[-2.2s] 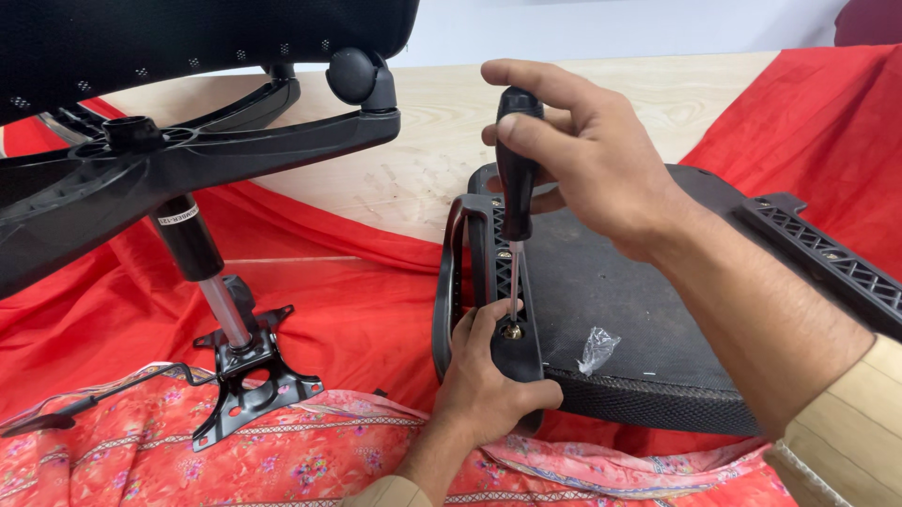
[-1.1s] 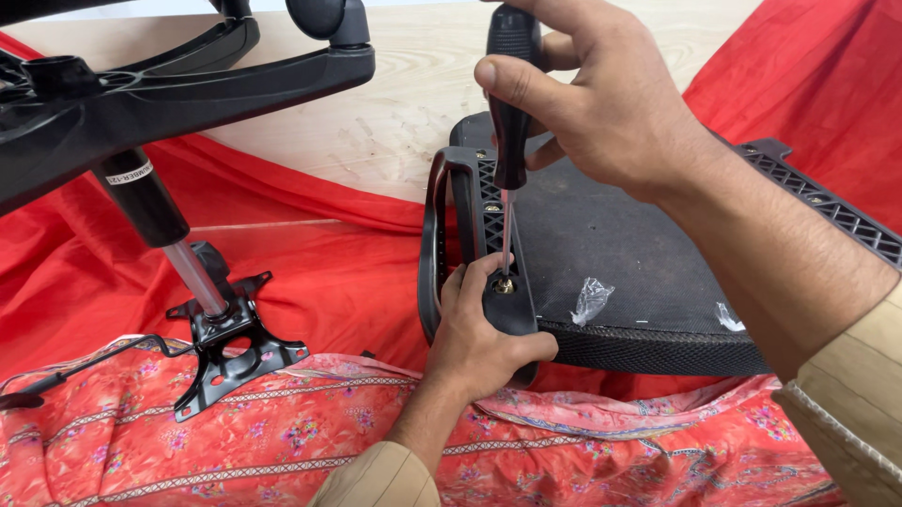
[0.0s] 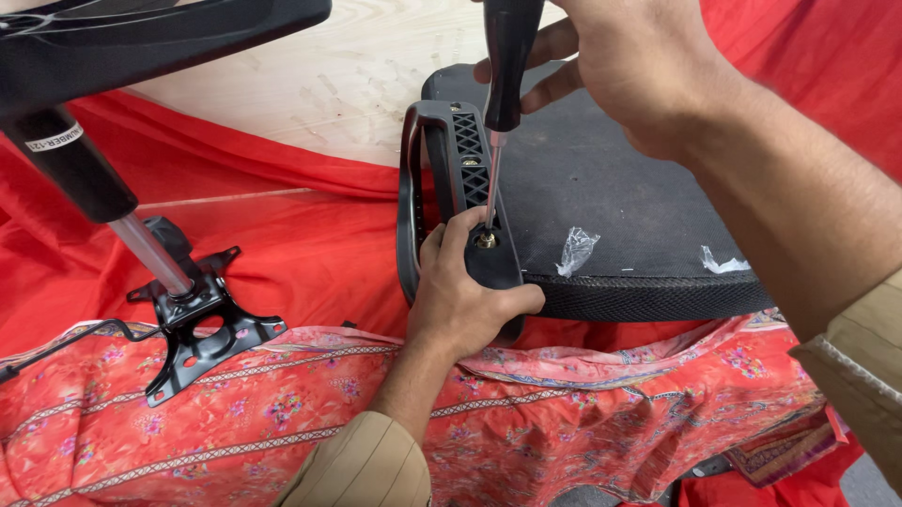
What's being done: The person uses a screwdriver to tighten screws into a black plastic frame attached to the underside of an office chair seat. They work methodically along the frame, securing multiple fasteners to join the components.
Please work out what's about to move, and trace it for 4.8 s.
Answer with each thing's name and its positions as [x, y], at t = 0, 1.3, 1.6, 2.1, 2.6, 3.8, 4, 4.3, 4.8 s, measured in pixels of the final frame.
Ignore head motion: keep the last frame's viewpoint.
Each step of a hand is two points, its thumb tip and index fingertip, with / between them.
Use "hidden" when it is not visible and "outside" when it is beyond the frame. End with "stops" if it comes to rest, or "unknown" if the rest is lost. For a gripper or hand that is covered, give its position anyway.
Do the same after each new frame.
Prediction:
right hand: outside outside outside [448, 14]/outside outside outside outside outside outside

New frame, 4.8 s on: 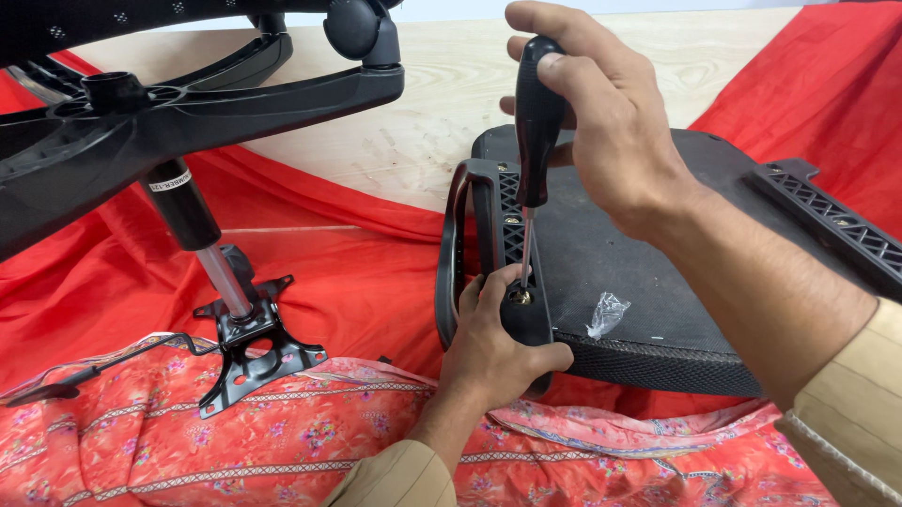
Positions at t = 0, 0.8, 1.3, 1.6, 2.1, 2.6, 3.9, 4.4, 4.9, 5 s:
right hand: [551, 63]/[517, 8] [541, 71]/[515, 8] [503, 92]/[532, 38] [549, 64]/[525, 10] [499, 94]/[532, 19] [514, 93]/[525, 25] [548, 74]/[528, 12] [519, 72]/[537, 59] [504, 88]/[537, 39] [503, 82]/[537, 45]

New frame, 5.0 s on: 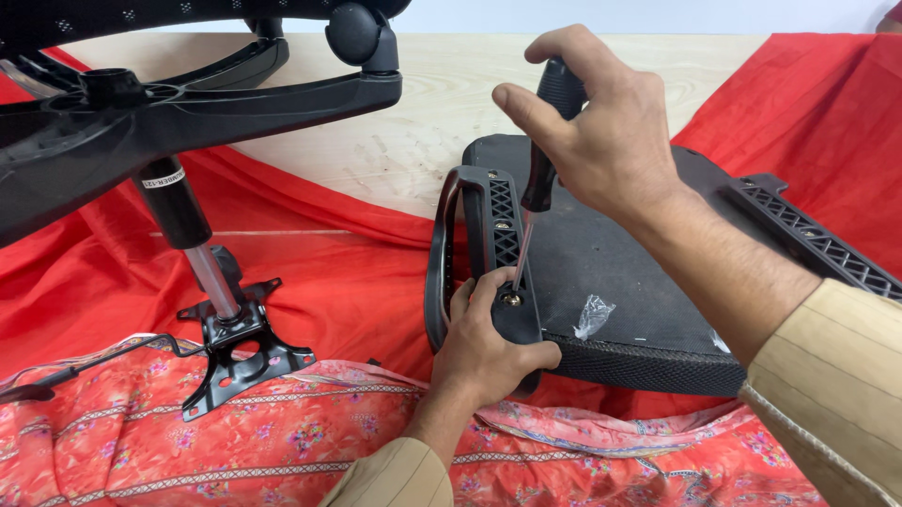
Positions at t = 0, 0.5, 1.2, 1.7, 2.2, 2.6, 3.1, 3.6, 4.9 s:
right hand: [500, 91]/[532, 57] [518, 107]/[513, 43] [529, 87]/[519, 32] [555, 83]/[537, 35] [494, 100]/[531, 59] [555, 84]/[522, 40] [481, 109]/[525, 61] [505, 112]/[500, 50] [519, 97]/[514, 34]

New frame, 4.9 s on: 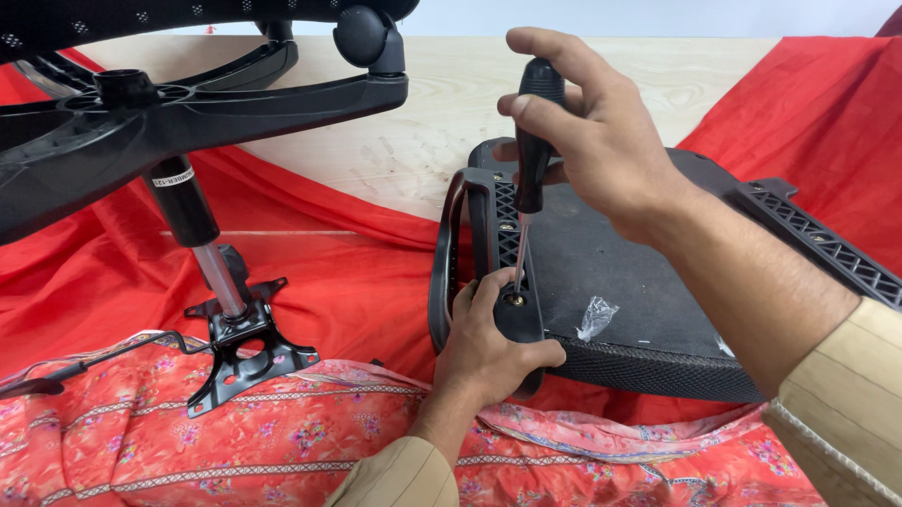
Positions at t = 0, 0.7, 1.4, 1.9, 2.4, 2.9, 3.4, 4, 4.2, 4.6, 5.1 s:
right hand: [524, 99]/[519, 36] [540, 92]/[519, 35] [538, 105]/[526, 43] [516, 106]/[527, 36] [503, 102]/[514, 22] [518, 93]/[514, 36] [502, 112]/[518, 55] [524, 122]/[517, 49] [506, 127]/[543, 55] [514, 111]/[532, 74] [496, 107]/[526, 37]

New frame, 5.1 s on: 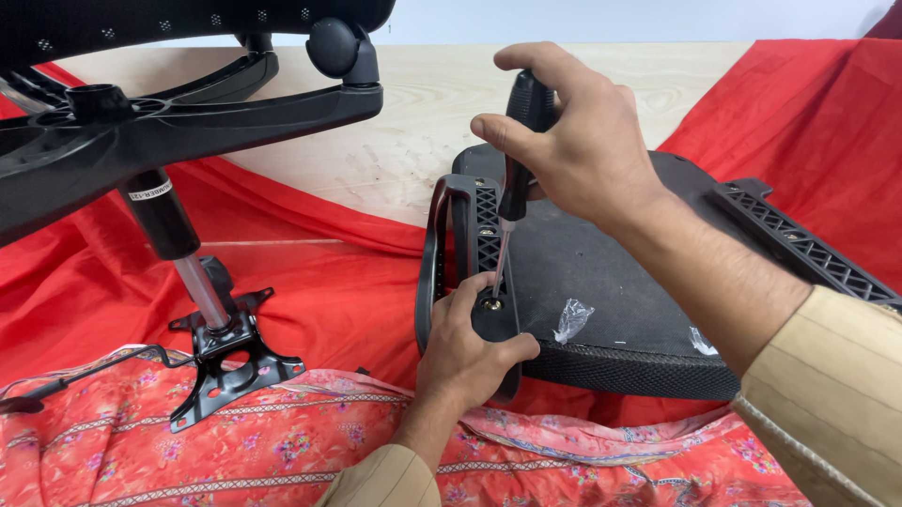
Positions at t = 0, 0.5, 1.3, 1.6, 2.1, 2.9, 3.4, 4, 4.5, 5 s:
black-handled screwdriver: [516, 183] [513, 182] [502, 185] [503, 182] [520, 188] [504, 183] [497, 182] [504, 184] [511, 180] [497, 183]
right hand: [473, 117]/[500, 48] [496, 128]/[502, 65] [468, 124]/[489, 61] [501, 93]/[481, 61] [491, 116]/[539, 83] [474, 105]/[485, 41] [464, 105]/[478, 59] [475, 122]/[495, 65] [503, 112]/[507, 56] [497, 129]/[479, 58]

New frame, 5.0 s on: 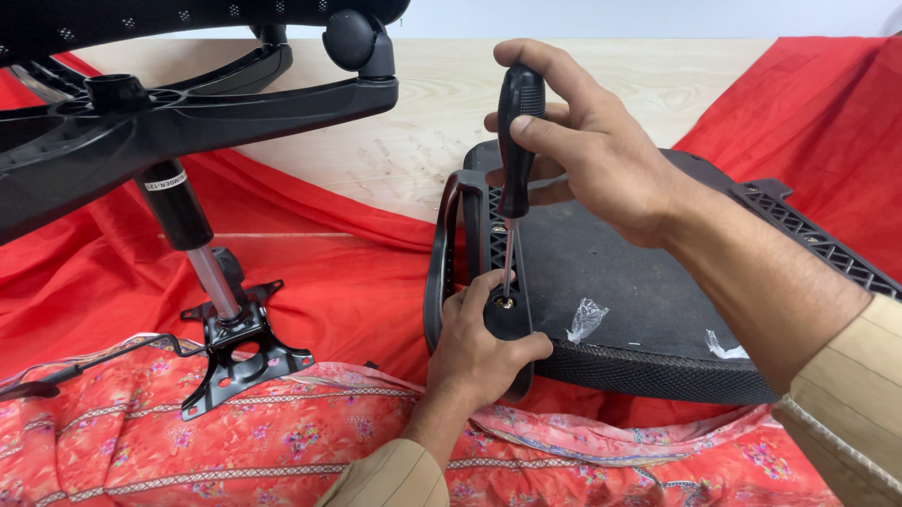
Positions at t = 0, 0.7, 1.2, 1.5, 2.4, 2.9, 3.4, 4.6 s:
left hand: [546, 350]/[504, 271] [533, 334]/[503, 277] [536, 332]/[503, 272] stops
right hand: [518, 124]/[501, 52] [501, 140]/[529, 58] [505, 115]/[515, 60] [517, 89]/[503, 50] [520, 87]/[495, 43] [497, 106]/[523, 55] [535, 102]/[505, 47] [519, 84]/[502, 56]

